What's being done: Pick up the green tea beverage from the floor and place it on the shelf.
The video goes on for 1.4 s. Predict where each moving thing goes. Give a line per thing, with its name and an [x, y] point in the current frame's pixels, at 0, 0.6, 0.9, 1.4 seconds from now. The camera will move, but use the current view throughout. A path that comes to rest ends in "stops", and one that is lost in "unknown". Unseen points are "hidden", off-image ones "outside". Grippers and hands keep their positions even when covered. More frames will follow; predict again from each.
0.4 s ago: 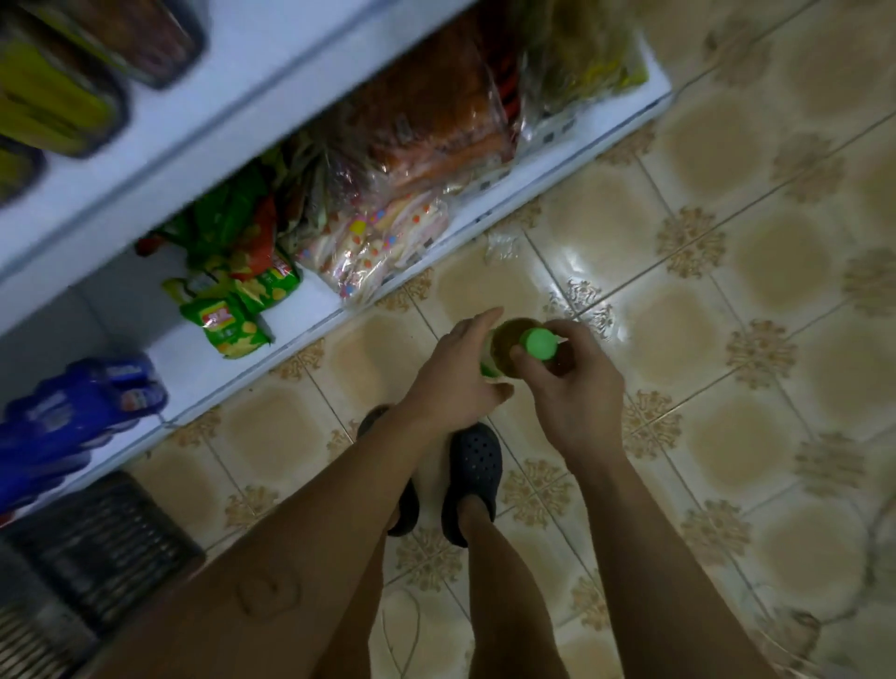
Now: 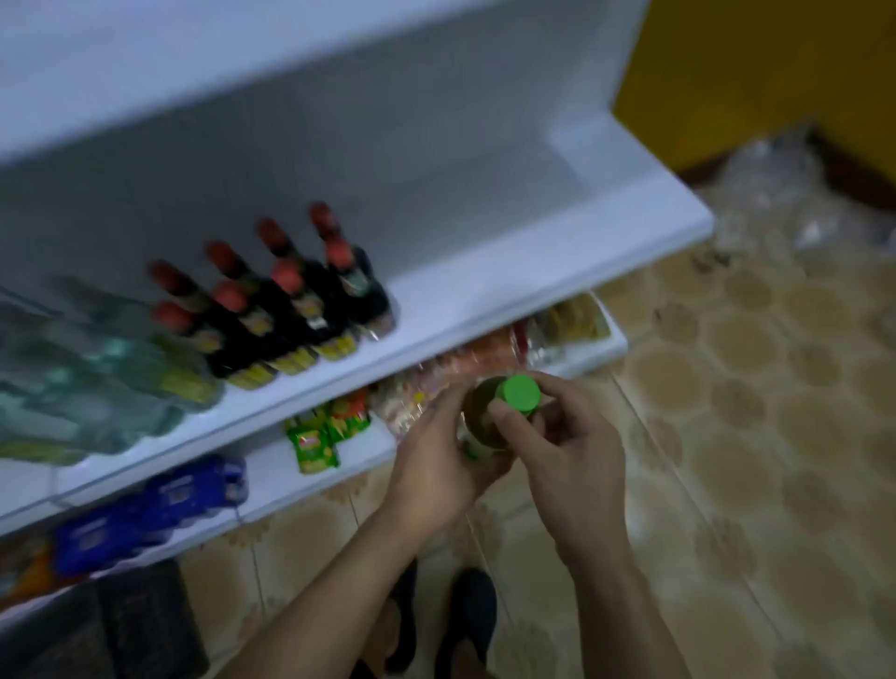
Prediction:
green tea bottle with green cap: [493, 416] hidden hidden outside

